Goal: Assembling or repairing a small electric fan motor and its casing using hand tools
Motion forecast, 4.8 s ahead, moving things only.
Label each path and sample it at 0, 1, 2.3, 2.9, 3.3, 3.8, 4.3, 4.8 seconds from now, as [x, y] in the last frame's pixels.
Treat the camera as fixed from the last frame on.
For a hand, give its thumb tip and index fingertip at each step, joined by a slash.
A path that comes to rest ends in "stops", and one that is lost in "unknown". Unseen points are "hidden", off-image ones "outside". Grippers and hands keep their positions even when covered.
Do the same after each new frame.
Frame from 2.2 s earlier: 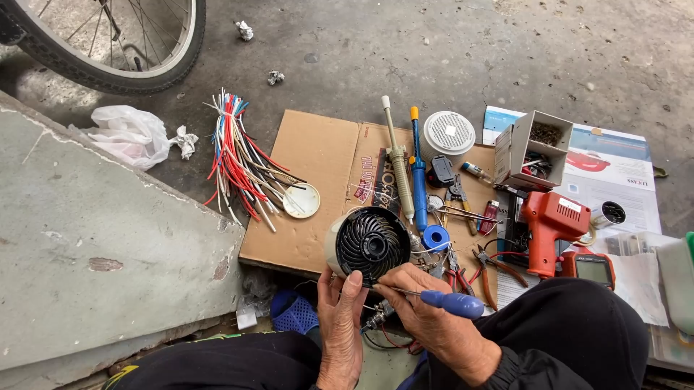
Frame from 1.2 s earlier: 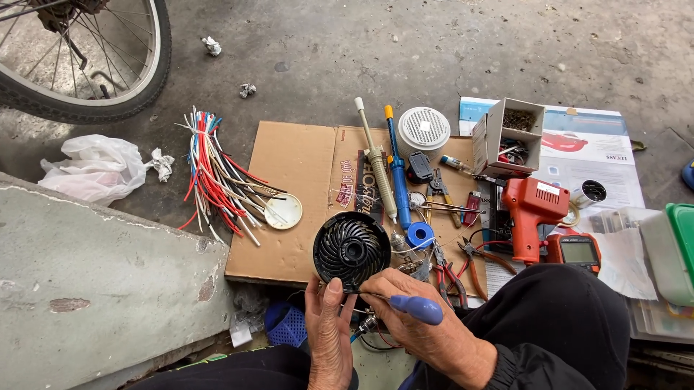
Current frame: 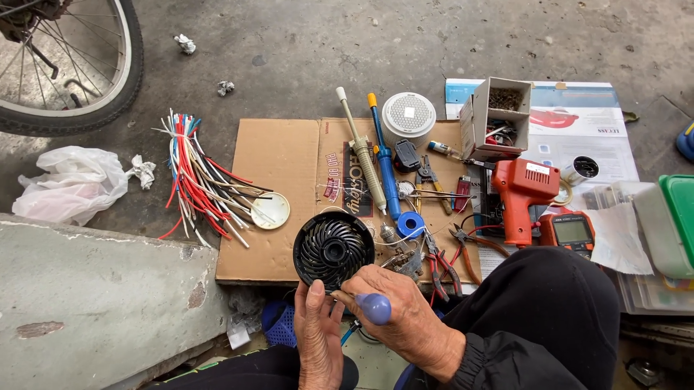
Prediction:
round cream fan housing with black spiral grille: [333, 250] [326, 246] [315, 254] [318, 251] [320, 251] [319, 249] [312, 250] [296, 249]
blue-handled screwdriver: [364, 301] [422, 297] [386, 319] [388, 315] [387, 312] [443, 282] [490, 231] [481, 219]
left hand: [317, 285]/[314, 266] [325, 283]/[289, 267] [301, 297]/[279, 277] [306, 297]/[283, 279] [308, 296]/[287, 278] [315, 282]/[290, 272] [293, 283]/[288, 269] [278, 288]/[280, 270]
right hand: [338, 295]/[350, 297] [345, 293]/[346, 290] [328, 305]/[331, 302] [329, 304]/[339, 302] [332, 302]/[346, 300] [356, 273]/[364, 272] [396, 232]/[402, 233] [401, 230]/[405, 239]

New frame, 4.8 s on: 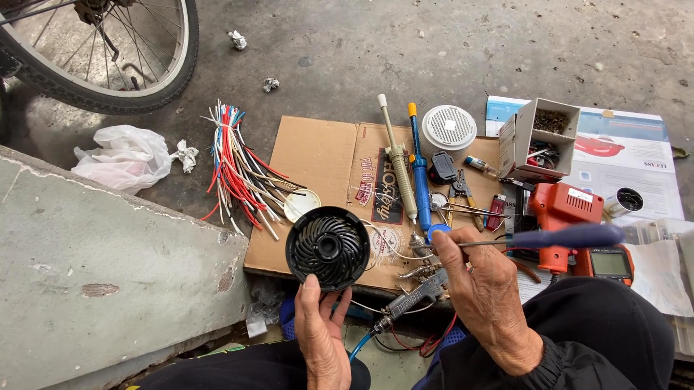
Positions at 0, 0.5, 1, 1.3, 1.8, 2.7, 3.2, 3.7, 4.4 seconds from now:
round cream fan housing with black spiral grille: [327, 248] [284, 258] [293, 256] [304, 252] [327, 247] [356, 256] stops
blue-handled screwdriver: [523, 239] [487, 206] [381, 196] [381, 193] [410, 204] [400, 249] [400, 248] [397, 250] [417, 228]
left hand: [309, 284]/[309, 267] [280, 298]/[279, 282] [284, 289]/[285, 282] [292, 284]/[289, 273] [310, 280]/[303, 268] [356, 287]/[323, 271] [356, 285]/[326, 274] stops
right hand: [438, 241]/[440, 251] [458, 198]/[450, 212] [385, 206]/[390, 208] [383, 200]/[389, 203] [391, 220]/[391, 224] [404, 260]/[408, 263] [403, 256]/[401, 256] [397, 258]/[400, 267] [411, 243]/[412, 253]

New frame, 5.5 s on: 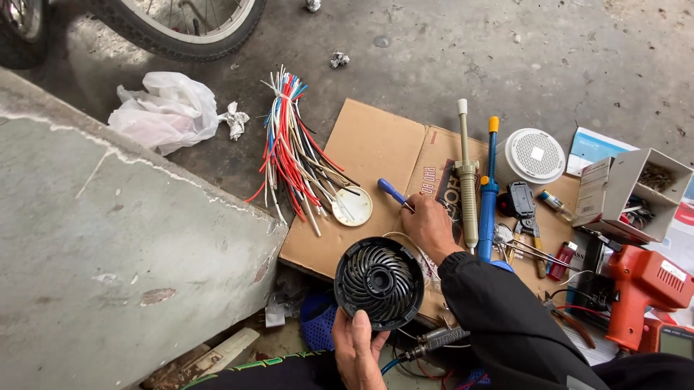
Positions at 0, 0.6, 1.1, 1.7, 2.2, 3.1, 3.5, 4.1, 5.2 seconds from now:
round cream fan housing with black spiral grille: [378, 283] [409, 283] [411, 299] [413, 305] [414, 305] [419, 306] [423, 292] [400, 274] [408, 278]
blue-handled screwdriver: [400, 198] [466, 230] [407, 266] [392, 270] [392, 273] [403, 267] outside [629, 316] [565, 293]
left hand: [357, 313]/[343, 304] [383, 314]/[366, 291] [404, 322]/[375, 301] [411, 324]/[387, 300] [416, 326]/[393, 301] [415, 325]/[396, 301] [398, 328]/[398, 305] [385, 307]/[366, 292] [398, 317]/[373, 290]
right hand: [408, 211]/[407, 214] [449, 256]/[438, 261] [415, 296]/[415, 296] [419, 293]/[410, 284] [418, 297]/[410, 284] [417, 296]/[415, 285] [691, 325]/[660, 328] [551, 311]/[546, 297] [506, 296]/[502, 284]

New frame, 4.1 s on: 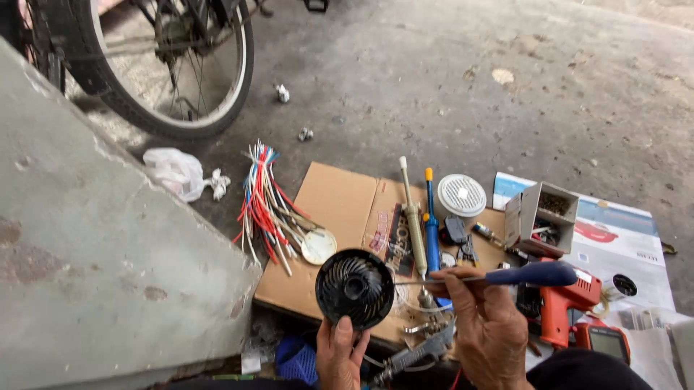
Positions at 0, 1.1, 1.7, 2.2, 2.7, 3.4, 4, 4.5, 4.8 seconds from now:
blue-handled screwdriver: [499, 277] [459, 270] [448, 282] [444, 306] [442, 296] [434, 286] [424, 271] [436, 274] [445, 291]
left hand: [341, 314]/[329, 312] [350, 320]/[334, 308] [349, 325]/[331, 308] [349, 330]/[334, 309] [350, 327]/[338, 307] [346, 325]/[335, 309] [347, 325]/[333, 308] [349, 327]/[325, 309] [349, 331]/[321, 310]
right hand: [451, 284]/[447, 275] [422, 280]/[419, 272] [415, 287]/[410, 276] [410, 302]/[411, 283] [410, 294]/[411, 279] [408, 289]/[410, 273] [402, 280]/[405, 266] [403, 290]/[406, 279] [404, 290]/[404, 282]

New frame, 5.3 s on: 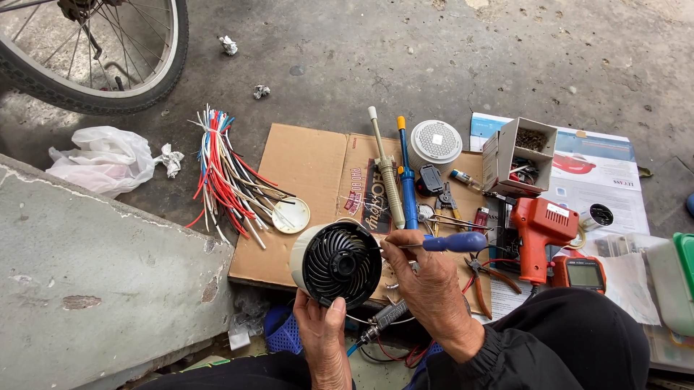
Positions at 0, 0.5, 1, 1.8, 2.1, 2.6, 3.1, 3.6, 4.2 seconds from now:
round cream fan housing with black spiral grille: [338, 264] [337, 261] [335, 263] [344, 271] [346, 271] [351, 272] [359, 290] [371, 293] [366, 290]
blue-handled screwdriver: [434, 244] [393, 213] [386, 212] [378, 234] [362, 241] [341, 256] [351, 246] [338, 228] [334, 225]
left hand: [340, 302]/[307, 281] [328, 296]/[317, 282] [325, 298]/[320, 286] [339, 301]/[328, 277] [341, 300]/[327, 277] [344, 302]/[337, 279] [346, 300]/[343, 278] [341, 295]/[348, 276] [338, 291]/[354, 285]
right hand: [385, 248]/[390, 242] [375, 245]/[376, 237] [369, 243]/[368, 239] [341, 269]/[334, 261] [333, 272]/[329, 264] [322, 282]/[319, 271] [332, 268]/[329, 261] [329, 260]/[332, 247] [333, 253]/[346, 248]

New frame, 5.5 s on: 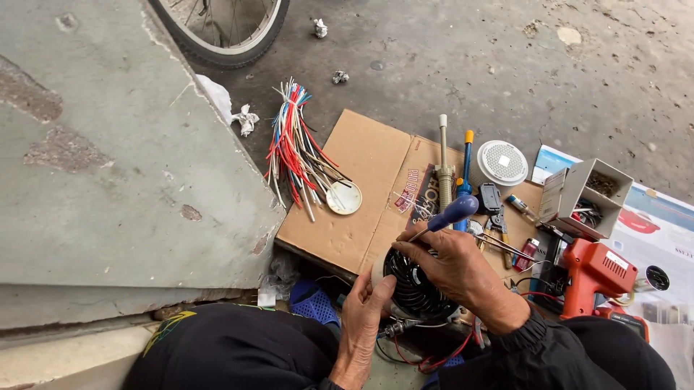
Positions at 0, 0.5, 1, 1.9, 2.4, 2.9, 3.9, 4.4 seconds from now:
round cream fan housing with black spiral grille: [412, 282] [412, 282] [415, 275] hidden hidden [367, 240] stops
blue-handled screwdriver: [438, 222] [447, 218] [464, 229] [439, 261] [442, 246] [461, 242] [463, 257] [468, 277]
right hand: [400, 251]/[399, 244] [396, 250]/[399, 246] [506, 243]/[475, 200] [472, 269]/[456, 265] [474, 241]/[467, 248] [456, 250]/[453, 240] [470, 274]/[468, 259] [478, 295]/[478, 284]

